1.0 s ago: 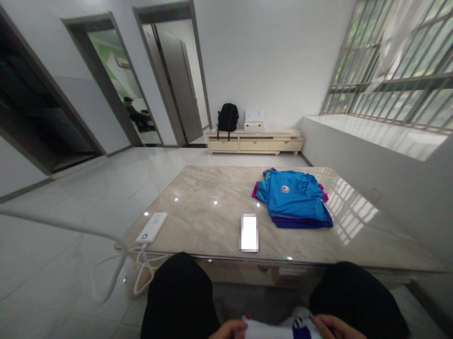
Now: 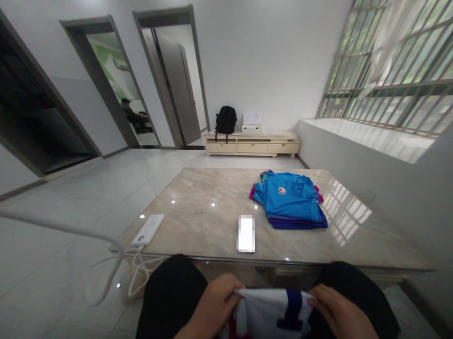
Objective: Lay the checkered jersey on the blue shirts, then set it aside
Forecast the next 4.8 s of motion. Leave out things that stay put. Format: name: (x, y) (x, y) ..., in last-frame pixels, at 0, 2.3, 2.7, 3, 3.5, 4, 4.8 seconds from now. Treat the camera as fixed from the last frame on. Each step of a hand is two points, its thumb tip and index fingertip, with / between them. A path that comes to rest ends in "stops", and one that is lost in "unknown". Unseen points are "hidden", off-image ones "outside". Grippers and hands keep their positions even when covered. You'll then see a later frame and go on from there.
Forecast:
red and white checkered jersey: (270, 314) (212, 182) (200, 187) stops
stack of folded blue shirts: (290, 199) (219, 199) (214, 199) stops
left hand: (240, 290)/(244, 292) (205, 196)/(207, 194) (208, 208)/(208, 199) (210, 206)/(208, 197) (215, 211)/(211, 196) (215, 215)/(212, 196) (213, 210)/(213, 195)

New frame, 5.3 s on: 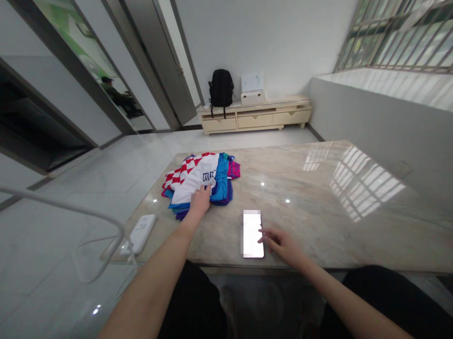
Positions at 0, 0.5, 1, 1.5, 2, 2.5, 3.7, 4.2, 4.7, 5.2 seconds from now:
right hand: (264, 237)/(258, 232) (266, 235)/(259, 229) (265, 233)/(259, 229) (263, 236)/(257, 231) (266, 231)/(260, 226) (268, 227)/(261, 223) (264, 232)/(258, 228) stops

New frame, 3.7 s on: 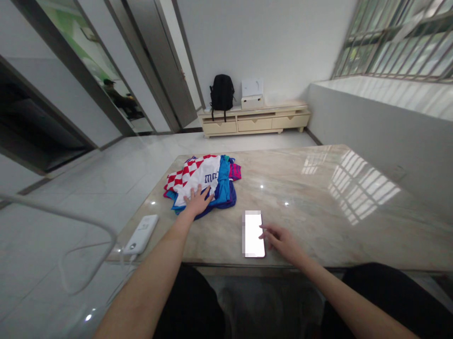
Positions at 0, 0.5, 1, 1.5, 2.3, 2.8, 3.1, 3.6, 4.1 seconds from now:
red and white checkered jersey: (196, 178) (196, 178) (196, 178) (196, 178) (196, 176) (194, 175) (194, 175) (191, 176) (187, 180)
left hand: (213, 194)/(209, 187) (215, 195)/(209, 187) (218, 198)/(209, 187) (217, 196)/(209, 187) (210, 188)/(209, 187) (203, 185)/(202, 184) (193, 186)/(190, 185) (185, 191)/(181, 192) (179, 199)/(173, 202)
right hand: (265, 232)/(259, 228) (263, 234)/(258, 230) (265, 235)/(258, 228) (264, 235)/(258, 228) (265, 234)/(261, 219) (264, 235)/(260, 224) stops

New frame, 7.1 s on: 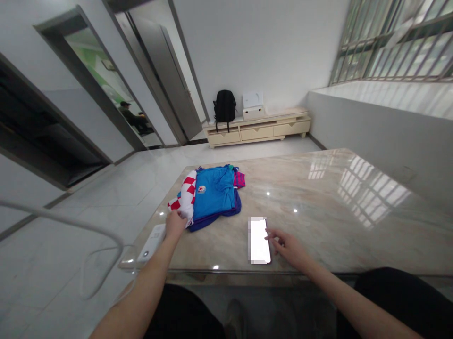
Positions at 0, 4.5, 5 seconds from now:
red and white checkered jersey: (185, 198) hidden (328, 227)
left hand: (187, 214)/(183, 213) (275, 288)/(282, 285) (257, 241)/(261, 214)

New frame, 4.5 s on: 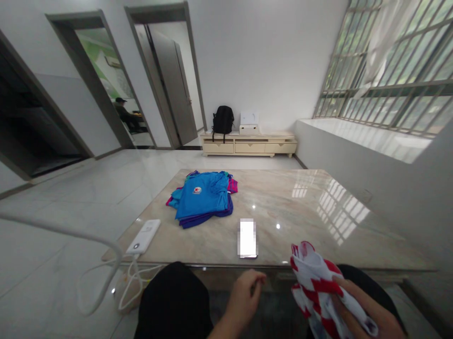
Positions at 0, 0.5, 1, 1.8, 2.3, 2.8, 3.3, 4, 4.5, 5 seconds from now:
red and white checkered jersey: hidden (305, 227) (275, 207) (276, 211) stops
left hand: (260, 278)/(265, 276) (245, 240)/(250, 217) (244, 236)/(251, 217) (242, 225)/(250, 217) stops

